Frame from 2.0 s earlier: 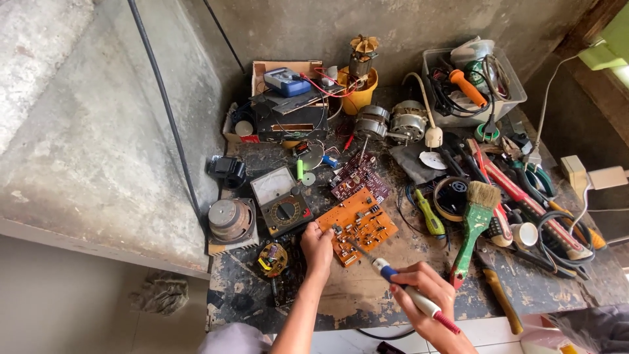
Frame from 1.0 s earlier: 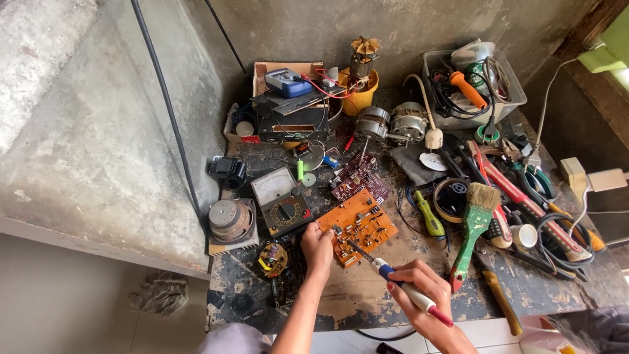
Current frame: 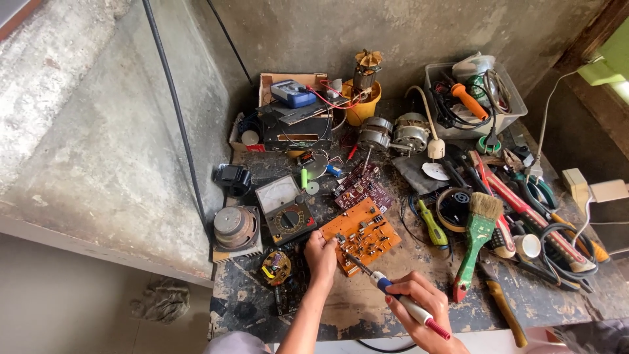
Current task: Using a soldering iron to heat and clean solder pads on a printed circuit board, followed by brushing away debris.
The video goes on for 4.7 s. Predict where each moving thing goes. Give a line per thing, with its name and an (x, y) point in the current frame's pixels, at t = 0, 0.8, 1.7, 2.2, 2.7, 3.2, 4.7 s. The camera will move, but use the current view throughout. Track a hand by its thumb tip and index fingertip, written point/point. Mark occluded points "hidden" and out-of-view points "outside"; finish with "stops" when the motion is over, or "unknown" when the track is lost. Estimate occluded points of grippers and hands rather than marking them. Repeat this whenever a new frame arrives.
right hand: (387, 296)/(387, 291) (388, 298)/(387, 294) (384, 300)/(384, 297) (384, 302)/(381, 298) (381, 304)/(380, 300) (378, 309)/(378, 306) (392, 295)/(391, 291)

